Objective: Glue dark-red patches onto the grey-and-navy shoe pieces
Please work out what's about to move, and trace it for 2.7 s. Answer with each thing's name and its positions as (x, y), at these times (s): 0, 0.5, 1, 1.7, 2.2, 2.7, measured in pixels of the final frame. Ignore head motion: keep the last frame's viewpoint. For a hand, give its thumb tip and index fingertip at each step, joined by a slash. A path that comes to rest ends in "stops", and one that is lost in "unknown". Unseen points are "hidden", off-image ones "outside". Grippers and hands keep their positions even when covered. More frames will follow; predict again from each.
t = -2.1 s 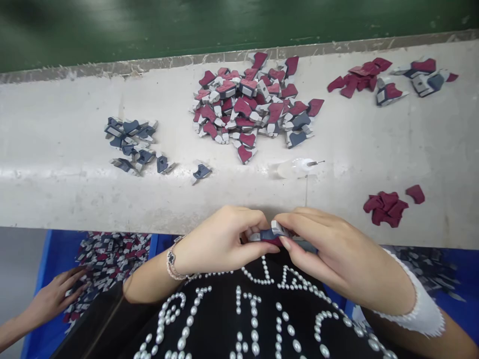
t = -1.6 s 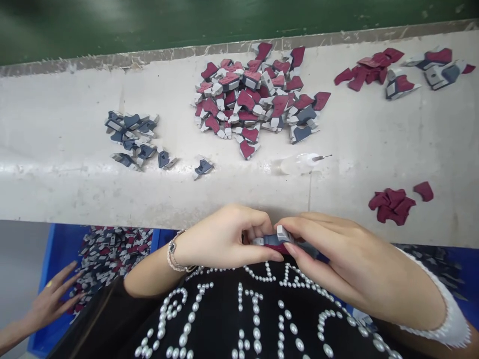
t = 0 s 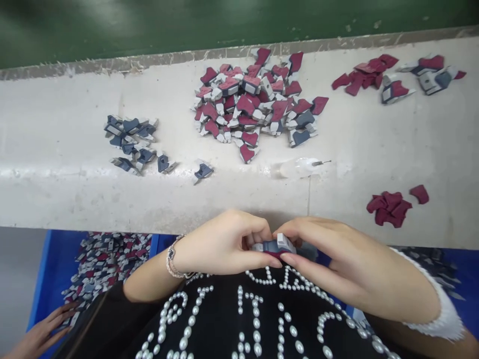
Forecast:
grey-and-navy shoe piece with dark-red patch: (274, 245) (264, 224) (256, 207) hidden hidden hidden
grey-and-navy shoe piece: (203, 173) (203, 173) (203, 173) (203, 173) (212, 174) (262, 165)
clear plastic glue bottle: (304, 167) (304, 167) (304, 167) (321, 169) (350, 171) (422, 175)
right hand: (289, 253)/(282, 253) (260, 234)/(263, 225) (265, 239)/(273, 219) (305, 175)/(300, 156) unknown

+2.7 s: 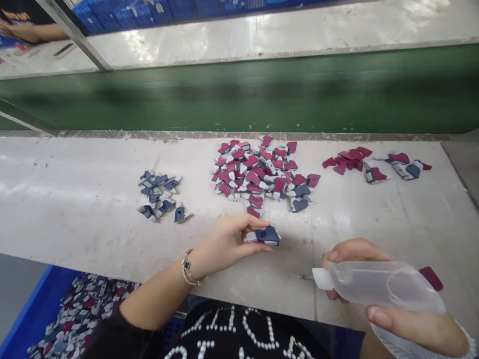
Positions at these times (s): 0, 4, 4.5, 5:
grey-and-navy shoe piece: (266, 236) (267, 254) stops
clear plastic glue bottle: (378, 285) hidden (330, 302) (398, 269)
left hand: (271, 251)/(269, 227) (277, 283)/(270, 250) (281, 288)/(272, 254) (274, 291)/(265, 248)

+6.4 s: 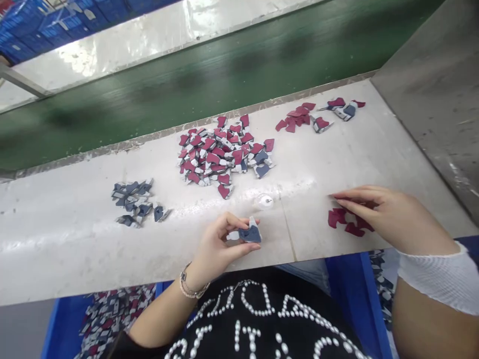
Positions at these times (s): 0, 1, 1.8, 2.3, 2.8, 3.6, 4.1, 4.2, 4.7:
grey-and-navy shoe piece: (249, 233) (246, 231) (251, 234) (252, 244) (254, 246) (257, 250) (253, 242) (253, 248) (259, 243)
dark-red patch: hidden (254, 233) (254, 237) (256, 250) (257, 253) (259, 259) (254, 248) (254, 254) (259, 249)
left hand: (258, 247)/(245, 231) (257, 240)/(246, 232) (262, 247)/(253, 237) (265, 261)/(252, 249) (266, 267)/(252, 251) (267, 275)/(254, 256) (260, 254)/(252, 239) (260, 256)/(252, 250) (268, 256)/(257, 250)
right hand: (338, 195)/(333, 200) (253, 236)/(260, 237) (253, 235)/(270, 240) (256, 237)/(263, 250) (258, 238)/(260, 252) (264, 248)/(264, 259) (263, 248)/(243, 233) (267, 253)/(240, 237) (264, 249)/(247, 236)

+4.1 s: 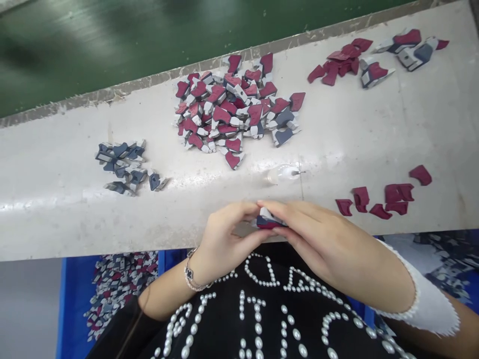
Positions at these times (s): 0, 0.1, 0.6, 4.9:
clear plastic glue bottle: (285, 175) (285, 175) (285, 175) (354, 186)
left hand: (275, 233)/(267, 216) (275, 235)/(266, 228) (286, 236)/(271, 228) unknown
right hand: (282, 227)/(257, 209) (286, 233)/(253, 213) (283, 228)/(262, 213) (374, 227)/(325, 178)

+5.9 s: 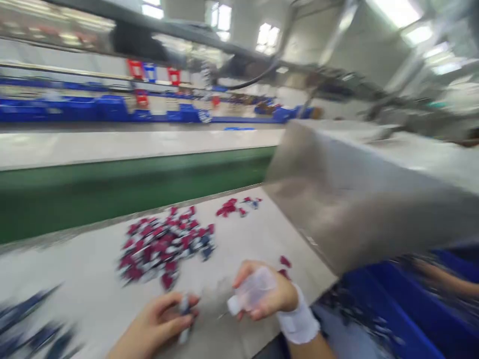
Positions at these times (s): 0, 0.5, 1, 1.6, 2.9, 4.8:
clear plastic glue bottle: (253, 290) (222, 274) (214, 289) (208, 300) (206, 302) hidden
left hand: (197, 318)/(196, 307) (195, 325)/(185, 303) (192, 335)/(179, 317) (192, 341)/(185, 309) (194, 339)/(187, 311) (195, 337)/(187, 313)
right hand: (244, 313)/(231, 290) (211, 292)/(210, 281) (191, 321)/(195, 292) (188, 314)/(189, 296) (183, 317)/(185, 302) unknown

